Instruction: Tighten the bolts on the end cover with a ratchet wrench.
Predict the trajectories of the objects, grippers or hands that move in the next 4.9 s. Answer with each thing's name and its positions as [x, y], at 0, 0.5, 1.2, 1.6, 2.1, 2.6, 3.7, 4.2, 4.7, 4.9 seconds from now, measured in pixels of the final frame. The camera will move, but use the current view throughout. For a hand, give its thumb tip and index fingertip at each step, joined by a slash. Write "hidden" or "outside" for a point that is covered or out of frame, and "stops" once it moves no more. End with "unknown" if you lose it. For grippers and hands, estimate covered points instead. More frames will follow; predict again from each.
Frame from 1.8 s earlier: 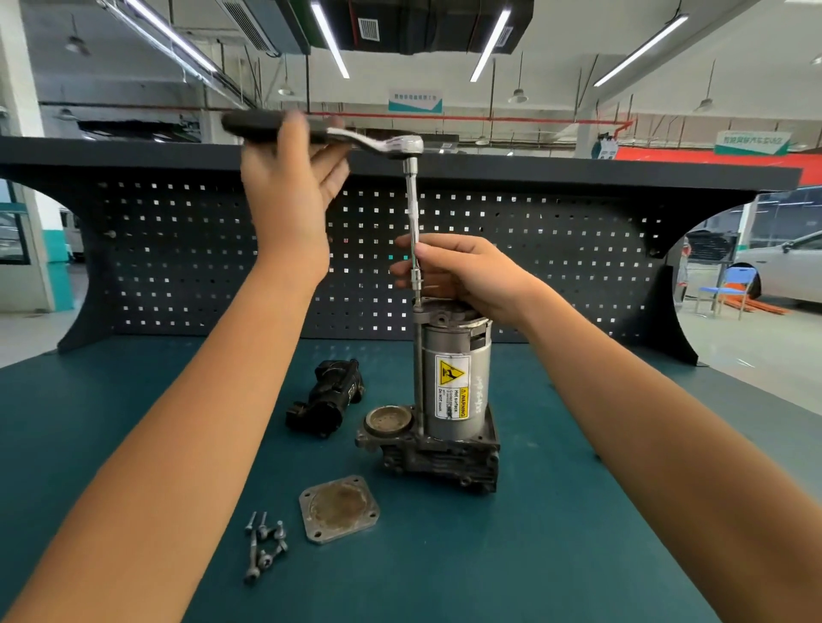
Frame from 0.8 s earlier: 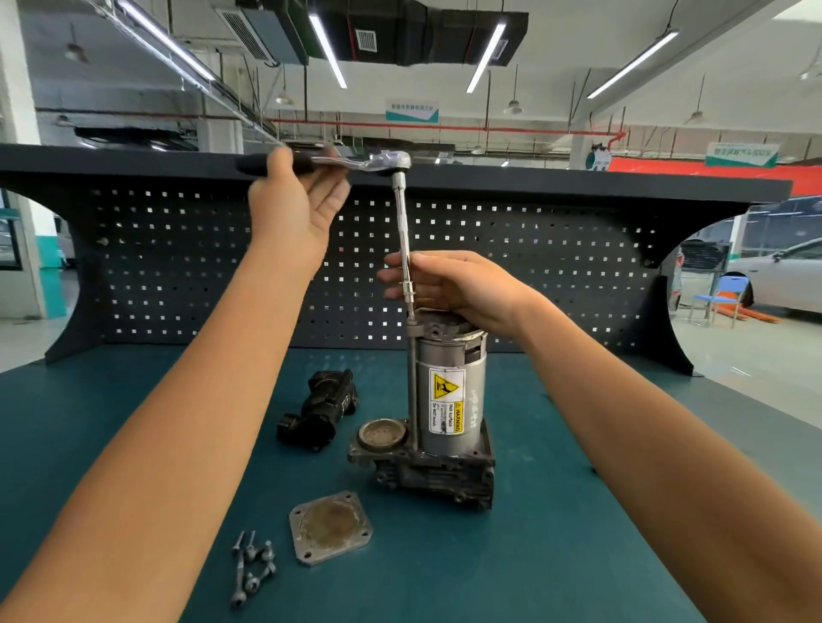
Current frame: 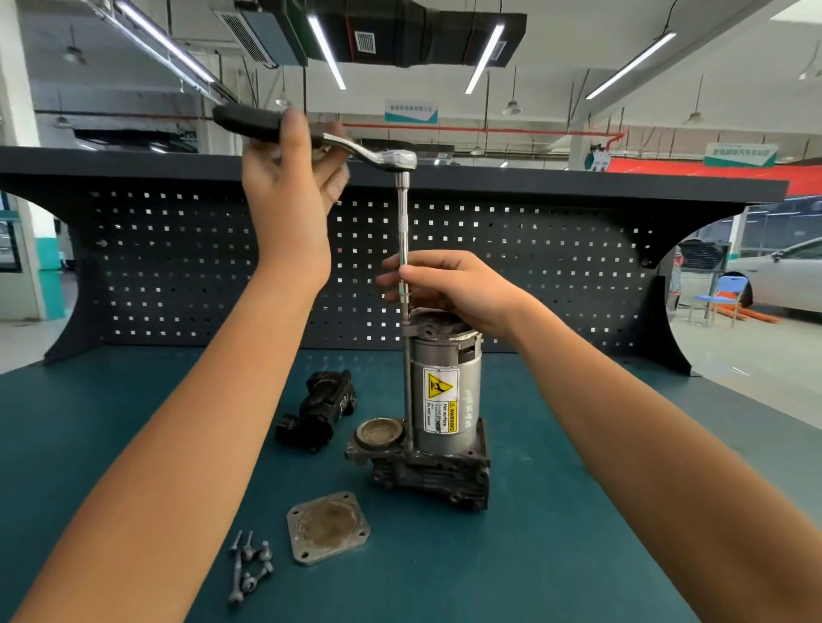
ratchet wrench with extension bar: [370, 157] [381, 160] [374, 158] [364, 165] [391, 159] [342, 167] [328, 168] [373, 169] [357, 167] [344, 167]
left hand: [296, 116]/[303, 114] [306, 135]/[333, 137] [280, 124]/[318, 129] [304, 157]/[334, 151] [357, 121]/[327, 124] [257, 140]/[284, 145] [244, 130]/[274, 150] [327, 149]/[338, 169] [285, 123]/[294, 146] [256, 130]/[285, 144]
right hand: [397, 270]/[381, 266] [399, 274]/[389, 277] [390, 276]/[386, 277] [367, 299]/[376, 299] [381, 342]/[395, 304] [386, 331]/[405, 329] [394, 334]/[396, 325] [392, 339]/[397, 328] [387, 333]/[390, 318] [390, 333]/[395, 320]

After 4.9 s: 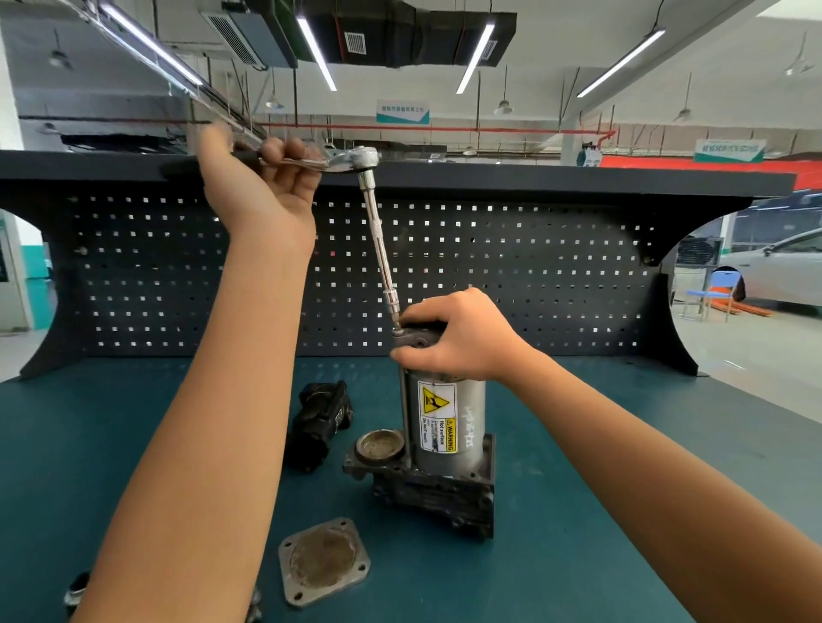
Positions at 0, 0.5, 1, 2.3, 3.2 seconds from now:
ratchet wrench with extension bar: [334, 163] [392, 161] [359, 163] [320, 165] [332, 174]
left hand: [234, 123]/[266, 137] [359, 145]/[355, 152] [286, 100]/[302, 134] [238, 114]/[261, 154] [270, 159]/[273, 174]

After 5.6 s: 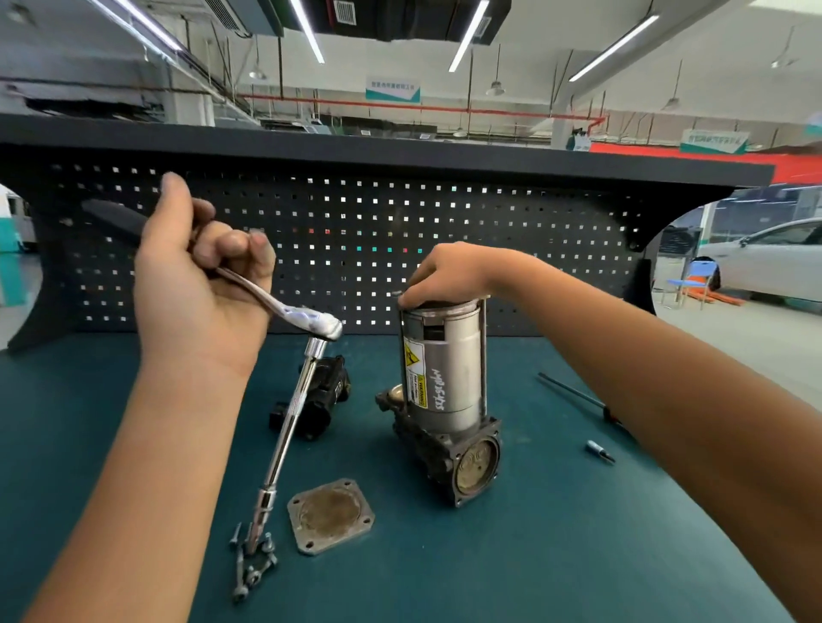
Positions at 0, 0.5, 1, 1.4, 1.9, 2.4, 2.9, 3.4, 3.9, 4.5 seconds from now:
ratchet wrench with extension bar: [285, 312] [261, 317] [256, 321] [287, 340] [405, 442] [297, 373] [323, 393] [397, 379] [416, 399] [415, 398]
compressor with silver motor cylinder: [444, 398] [450, 395] [457, 394] [464, 397] [463, 398] [466, 397] [467, 395] [477, 401] [480, 410] [478, 408]
left hand: [168, 169]/[199, 213] [149, 188]/[175, 219] [158, 205]/[177, 218] [205, 193]/[227, 223] [444, 335]/[460, 332] [462, 318]/[482, 282] [462, 321]/[473, 280] [454, 323]/[474, 286] [444, 337]/[465, 293] [444, 336]/[482, 290]
right hand: [393, 297]/[406, 299] [390, 296]/[430, 297] [403, 289]/[442, 273] [435, 282]/[461, 284] [467, 249]/[444, 289] [454, 319]/[460, 283] [453, 359]/[470, 282] [474, 363]/[479, 282] [497, 352]/[495, 273] [444, 259]/[434, 283]

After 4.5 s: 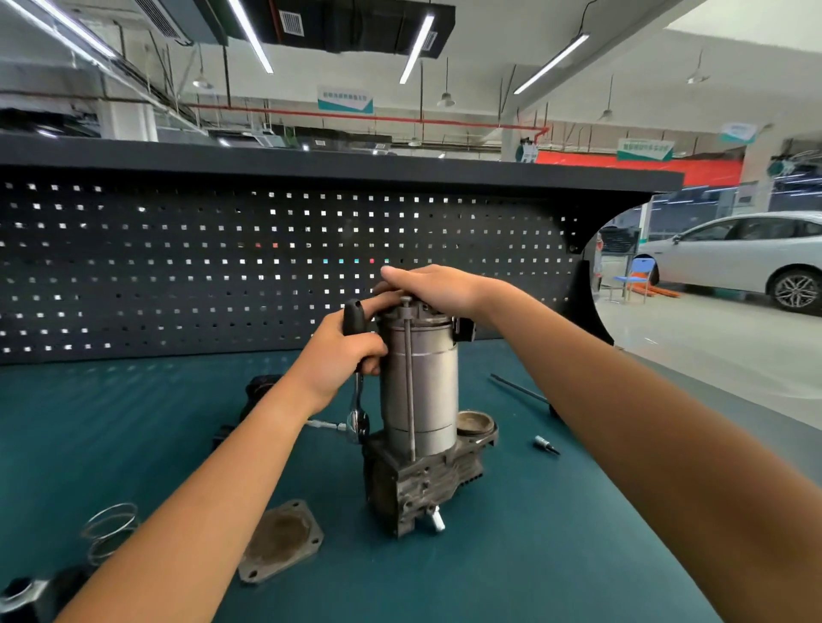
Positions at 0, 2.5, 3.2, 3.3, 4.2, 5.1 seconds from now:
ratchet wrench with extension bar: [357, 409] hidden [379, 132] [382, 134] [379, 132] [395, 122]

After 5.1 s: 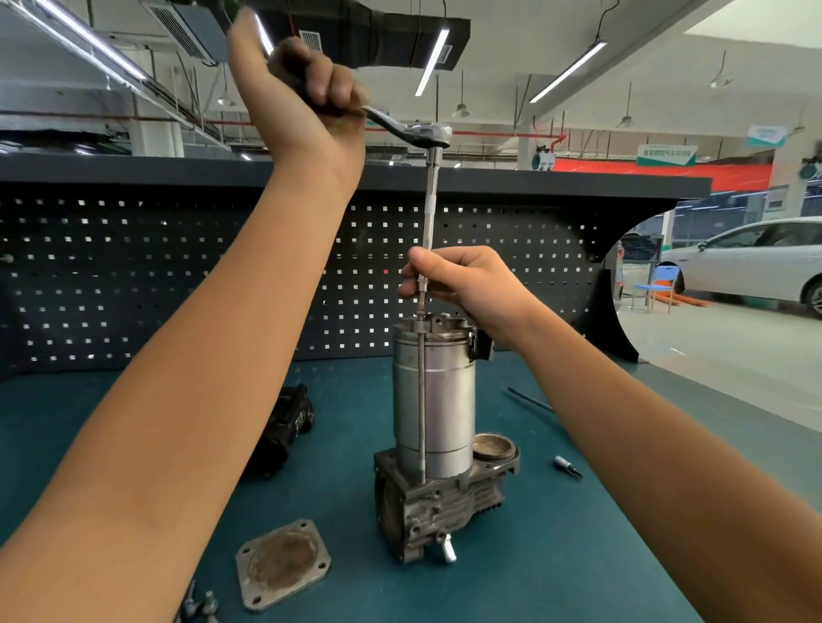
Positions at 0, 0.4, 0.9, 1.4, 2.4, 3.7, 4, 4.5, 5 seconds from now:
ratchet wrench with extension bar: [405, 132] [384, 152] [434, 138] [387, 142] [436, 135] [416, 143] [423, 141] [421, 131] [379, 154]
left hand: [260, 27]/[313, 62] [306, 65]/[320, 92] [437, 37]/[421, 59] [316, 105]/[323, 109] [428, 74]/[414, 55] [365, 71]/[367, 73] [380, 66]/[381, 68] [368, 68]/[364, 59] [301, 122]/[321, 131]
right hand: [405, 253]/[400, 275] [412, 265]/[390, 272] [414, 270]/[404, 277] [409, 267]/[398, 272] [414, 277]/[414, 277] [409, 273]/[403, 276] [408, 265]/[392, 267] [405, 272]/[403, 278] [407, 273]/[397, 272]

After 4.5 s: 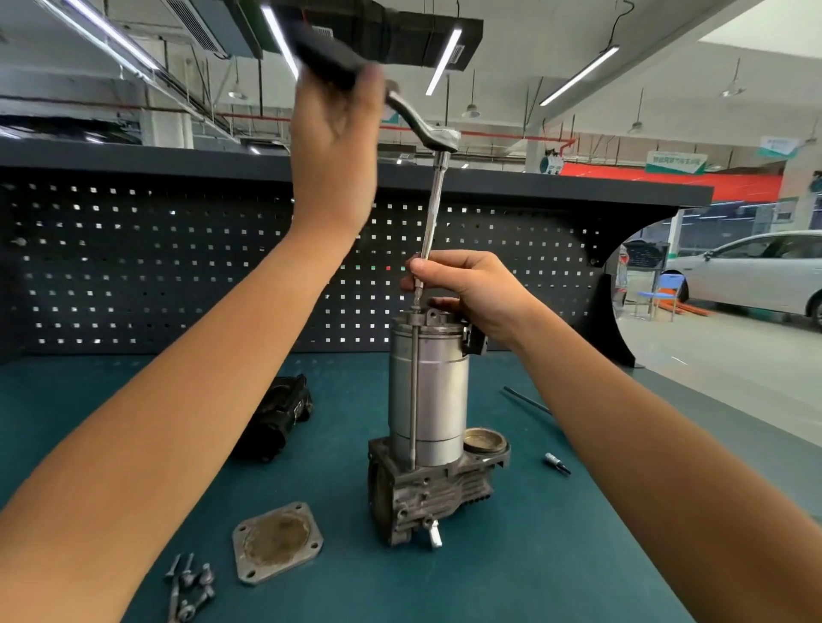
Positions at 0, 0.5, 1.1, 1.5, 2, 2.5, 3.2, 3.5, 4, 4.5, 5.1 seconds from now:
ratchet wrench with extension bar: [423, 132] [382, 152] [401, 145] [448, 145] [381, 150] [401, 137] [394, 138] [377, 143] [393, 141] [411, 141] [409, 139]
left hand: [373, 71]/[370, 62] [309, 119]/[328, 128] [335, 82]/[345, 90] [445, 76]/[426, 84] [308, 113]/[317, 120] [319, 83]/[331, 95] [308, 81]/[328, 92] [287, 106]/[307, 106] [314, 104]/[335, 110] [372, 74]/[358, 69] [402, 67]/[372, 58]
right hand: [403, 267]/[401, 272] [406, 268]/[396, 267] [414, 258]/[393, 253] [403, 265]/[404, 268] [404, 267]/[389, 269] [405, 261]/[390, 259] [406, 260]/[388, 260] [403, 267]/[388, 268] [405, 266]/[384, 259] [402, 255]/[385, 262] [397, 256]/[394, 276]

